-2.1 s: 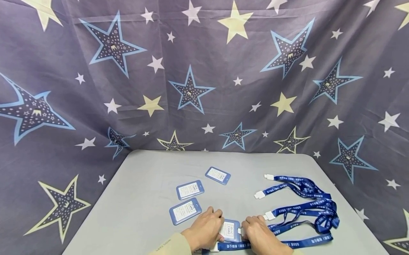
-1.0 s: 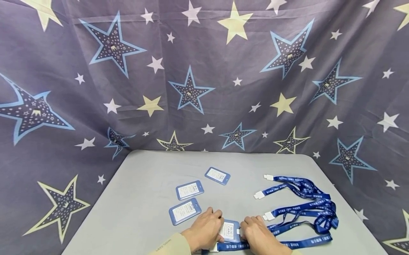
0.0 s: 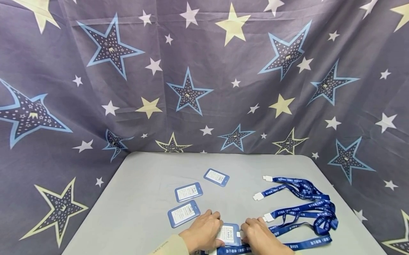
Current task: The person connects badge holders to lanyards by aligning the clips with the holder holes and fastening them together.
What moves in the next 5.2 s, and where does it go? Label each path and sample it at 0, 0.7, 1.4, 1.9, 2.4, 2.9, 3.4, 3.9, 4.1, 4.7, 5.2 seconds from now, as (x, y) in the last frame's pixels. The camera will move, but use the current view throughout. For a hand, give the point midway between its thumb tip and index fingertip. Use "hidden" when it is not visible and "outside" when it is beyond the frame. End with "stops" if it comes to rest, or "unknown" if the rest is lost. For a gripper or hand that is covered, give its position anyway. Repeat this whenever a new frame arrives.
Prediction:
blue lanyard with white clip: (284, 229) (285, 230) (286, 230) (268, 235) stops
left hand: (217, 236) (219, 233) (218, 228) (214, 225) (208, 224) (201, 222) (196, 222) (194, 223) (193, 223) (189, 223) (188, 224)
right hand: (236, 237) (236, 234) (235, 230) (236, 225) (238, 224) (239, 223) (242, 221) (246, 219) (249, 218) (257, 215) (261, 215)

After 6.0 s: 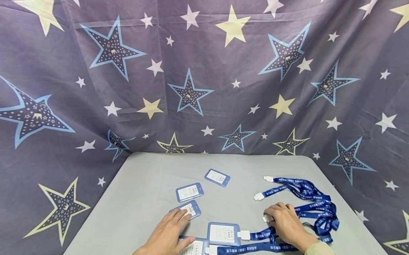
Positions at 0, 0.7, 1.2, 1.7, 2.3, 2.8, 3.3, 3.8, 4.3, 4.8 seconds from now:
blue lanyard with white clip: (304, 208) (304, 209) (303, 209) (302, 211) (301, 211) (299, 212) stops
left hand: (188, 224) (188, 224) (188, 224) (187, 224) (186, 222) (185, 221) (184, 218) (183, 215) (181, 213) (181, 212)
right hand: (261, 218) (262, 218) (261, 217) (256, 214) (253, 214) (250, 214) (247, 215) stops

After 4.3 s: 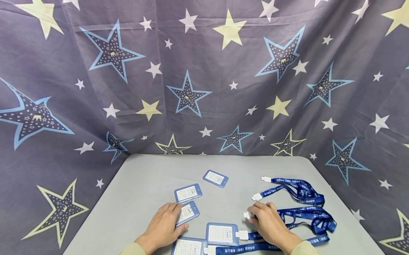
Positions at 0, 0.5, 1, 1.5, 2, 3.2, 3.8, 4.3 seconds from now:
blue badge holder with white card: (185, 213) (185, 213) (185, 213) (185, 213) (186, 213) (197, 212) (200, 213) (201, 213)
left hand: (180, 213) (180, 212) (180, 213) (180, 212) (180, 212) (190, 213) (194, 213) (195, 213)

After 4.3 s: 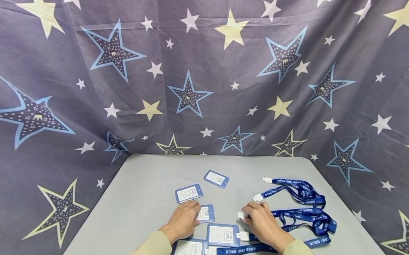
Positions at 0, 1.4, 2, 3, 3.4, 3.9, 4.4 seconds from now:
blue lanyard with white clip: (289, 212) (283, 213) (279, 213) (275, 213) stops
right hand: (237, 215) (228, 212) (223, 213) (220, 214) stops

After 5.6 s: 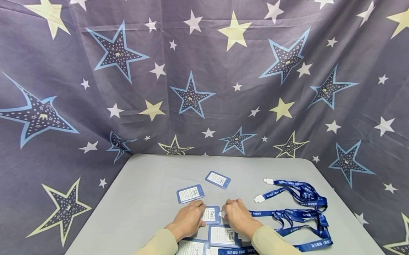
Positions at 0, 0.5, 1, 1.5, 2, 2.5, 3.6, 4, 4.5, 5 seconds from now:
right hand: (219, 213) (218, 214) (218, 214) (218, 215) (218, 215) (218, 215) (217, 213) (219, 211) (223, 208) (227, 207)

